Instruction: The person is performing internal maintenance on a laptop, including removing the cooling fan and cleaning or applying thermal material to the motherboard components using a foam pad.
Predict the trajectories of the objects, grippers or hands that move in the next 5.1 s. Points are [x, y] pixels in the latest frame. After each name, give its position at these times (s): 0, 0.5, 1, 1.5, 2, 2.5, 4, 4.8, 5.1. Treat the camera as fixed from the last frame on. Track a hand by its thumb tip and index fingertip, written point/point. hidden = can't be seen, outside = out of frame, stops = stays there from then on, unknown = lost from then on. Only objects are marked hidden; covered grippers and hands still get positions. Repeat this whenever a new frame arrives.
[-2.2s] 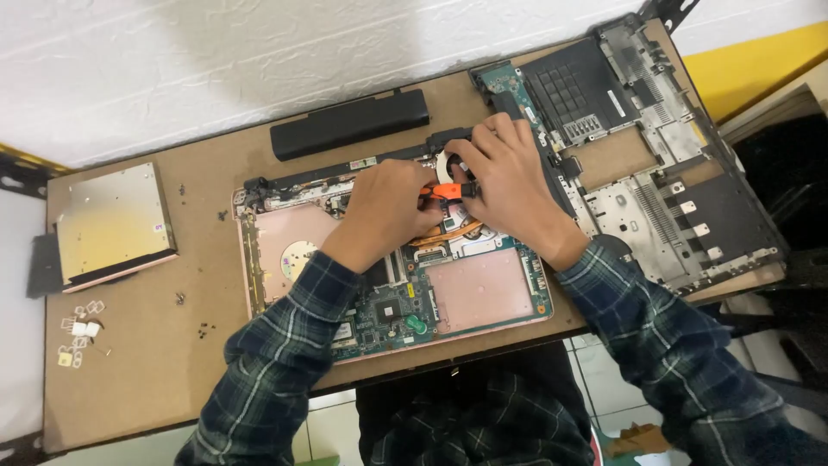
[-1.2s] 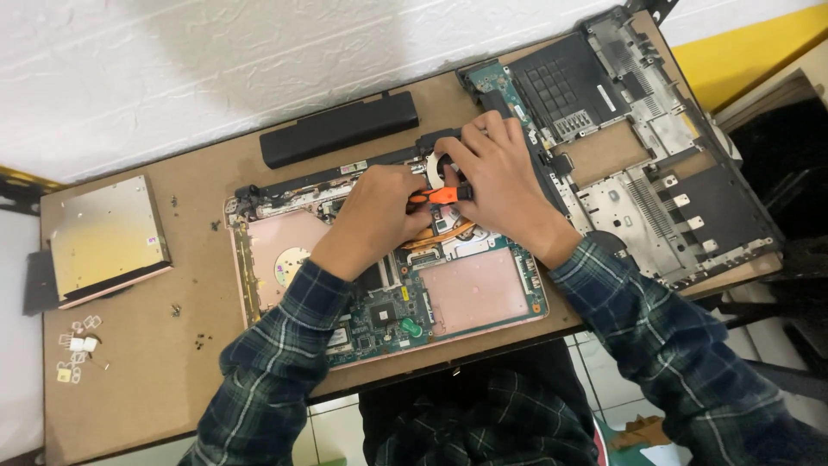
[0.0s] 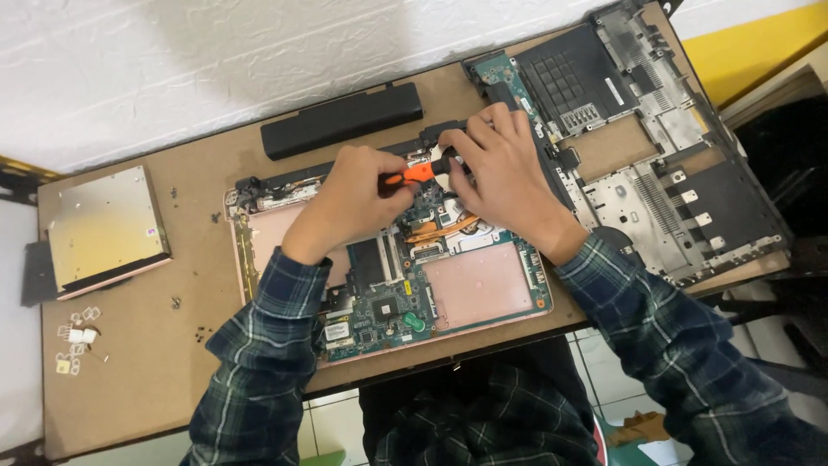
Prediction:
orange and black screwdriver: [415, 173] [418, 181] [349, 151] [230, 219] [229, 291] [223, 288] [174, 295] [238, 291] [322, 308]
thin metal strip: [375, 236] [375, 236] [375, 236] [375, 236] [375, 236] [375, 236] hidden [469, 285] [478, 281]
left hand: [409, 194]/[402, 200] [409, 194]/[409, 202] [363, 167]/[367, 162] [248, 222]/[253, 201] [257, 282]/[240, 321] [247, 281]/[242, 294] [190, 313]/[173, 301] [251, 310]/[245, 288] [356, 324]/[339, 304]
right hand: [453, 162]/[441, 145] [454, 158]/[442, 145] [483, 134]/[479, 113] [484, 148]/[506, 129] [465, 152]/[498, 131] [475, 148]/[494, 127] [330, 238]/[335, 236] [489, 278]/[477, 280] [405, 373]/[382, 300]

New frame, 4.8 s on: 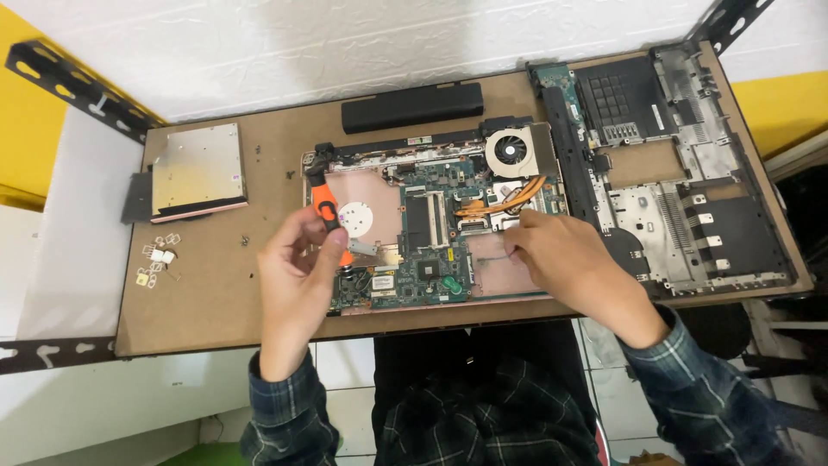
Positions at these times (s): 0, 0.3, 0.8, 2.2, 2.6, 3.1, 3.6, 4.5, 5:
orange and black screwdriver: [329, 217] [401, 235] [557, 245] [533, 261] stops
thin metal strip: [507, 256] [523, 246] stops
left hand: [336, 234]/[334, 217] [425, 253]/[414, 234] [327, 238]/[341, 216] [362, 230]/[365, 231] [324, 205]/[324, 199] [222, 270]/[228, 262] [225, 268]/[231, 265] [343, 219]/[348, 201] [344, 213]/[343, 185]
right hand: [526, 252]/[514, 254] [459, 297]/[444, 242] [555, 272]/[533, 256] [538, 287]/[517, 269] stops

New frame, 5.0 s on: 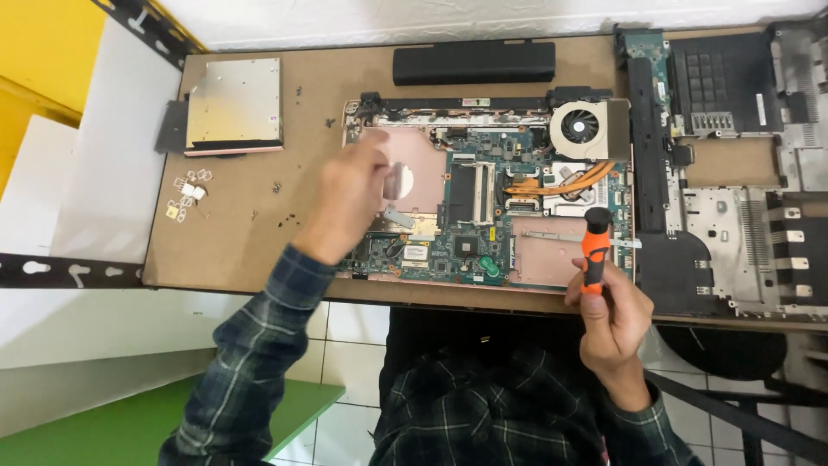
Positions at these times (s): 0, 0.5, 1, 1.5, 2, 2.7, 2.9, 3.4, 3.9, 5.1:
orange and black screwdriver: [594, 258] [593, 255] [592, 254] [593, 254] [434, 301] [333, 220] [342, 222] [342, 215] [313, 191] [309, 180]
small screw: [386, 162] [251, 211] stops
left hand: [388, 174]/[392, 144] [243, 209]/[216, 186] [242, 209]/[218, 190] [229, 207]/[203, 186] [454, 291]/[480, 288] [368, 222]/[361, 213] [370, 219]/[365, 215] [370, 213]/[362, 217] [357, 185]/[332, 192] [352, 162]/[314, 183]
right hand: [591, 289]/[573, 262] [589, 289]/[573, 262] [589, 290]/[575, 261] [591, 290]/[575, 263] [468, 343]/[455, 295] [591, 89]/[615, 65] [561, 154]/[580, 83] [594, 149]/[593, 72] [600, 127]/[611, 55] [575, 290]/[557, 253]

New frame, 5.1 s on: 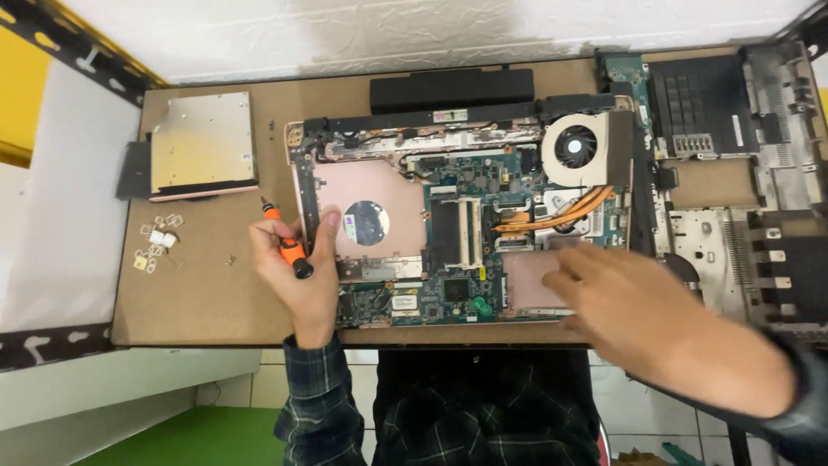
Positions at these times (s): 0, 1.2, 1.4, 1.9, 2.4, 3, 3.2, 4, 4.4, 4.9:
orange and black screwdriver: [285, 238] [292, 240] [295, 237] [289, 245] [275, 253] [278, 253] [281, 252] [286, 257] [286, 261] [283, 270]
pink laptop with exposed motherboard: [463, 223] [449, 232] [451, 225] [445, 234] [441, 239] [459, 232] [467, 230] [477, 225] [487, 223] [496, 221]
thin metal strip: hidden hidden [208, 238] [200, 277] stops
left hand: [331, 214]/[291, 242] [333, 212]/[297, 236] [338, 212]/[297, 233] [325, 221]/[290, 240] [303, 228]/[286, 251] [311, 222]/[292, 246] [320, 220]/[297, 249] [321, 241]/[293, 260] [346, 253]/[294, 268] [347, 259]/[291, 281]
right hand: [569, 329]/[548, 290] [140, 319]/[154, 343] [154, 304]/[162, 327] [155, 285]/[144, 306] [669, 121]/[681, 80] [615, 176]/[608, 156] [642, 184]/[644, 151] [651, 193]/[675, 153] [667, 204]/[715, 160] [690, 225]/[815, 189]

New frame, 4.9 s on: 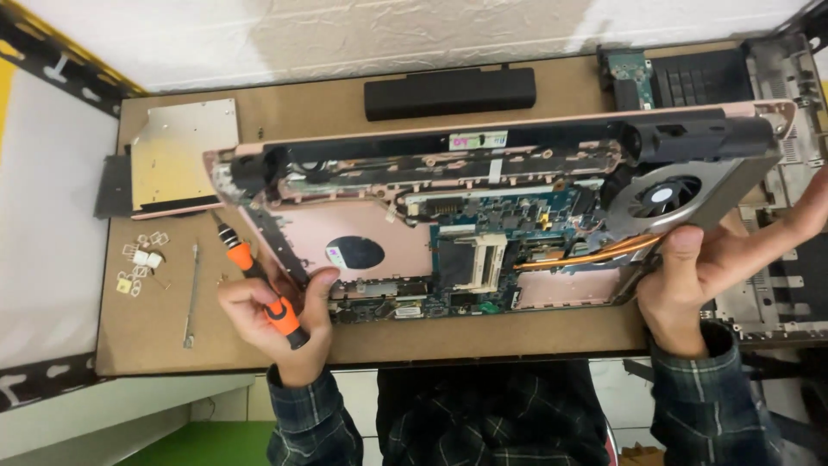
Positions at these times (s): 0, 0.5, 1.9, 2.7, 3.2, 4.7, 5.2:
orange and black screwdriver: [261, 287] [398, 362] [555, 302] [573, 292] [581, 278] [539, 279] [560, 299]
left hand: [329, 274]/[270, 298] [461, 364]/[435, 307] [548, 299]/[572, 325] [588, 248]/[589, 303] [591, 237]/[605, 299] [578, 254]/[573, 301] [572, 283]/[585, 326]
right hand: [689, 228]/[822, 186] [655, 236]/[813, 170] [663, 246]/[810, 192] [662, 243]/[799, 199] [661, 241]/[791, 194] stops

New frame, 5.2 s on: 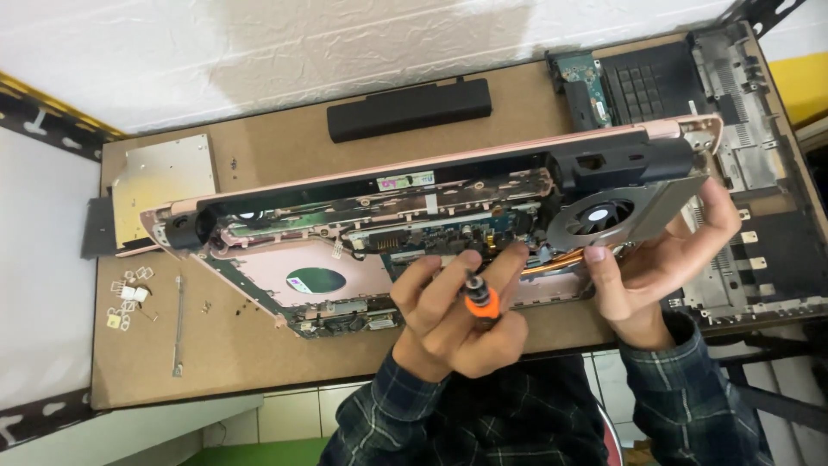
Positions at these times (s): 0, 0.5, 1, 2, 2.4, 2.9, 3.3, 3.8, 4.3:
orange and black screwdriver: [483, 302] [492, 301] [494, 291] [456, 265] [487, 284] [482, 277] [469, 302] [511, 319] [522, 342]
left hand: [490, 286]/[509, 325] [502, 300]/[514, 318] [516, 243]/[520, 307] [537, 236]/[481, 279] [530, 249]/[513, 291] [517, 242]/[505, 283] [522, 248]/[497, 304] [548, 273]/[537, 319] [571, 312]/[544, 355]

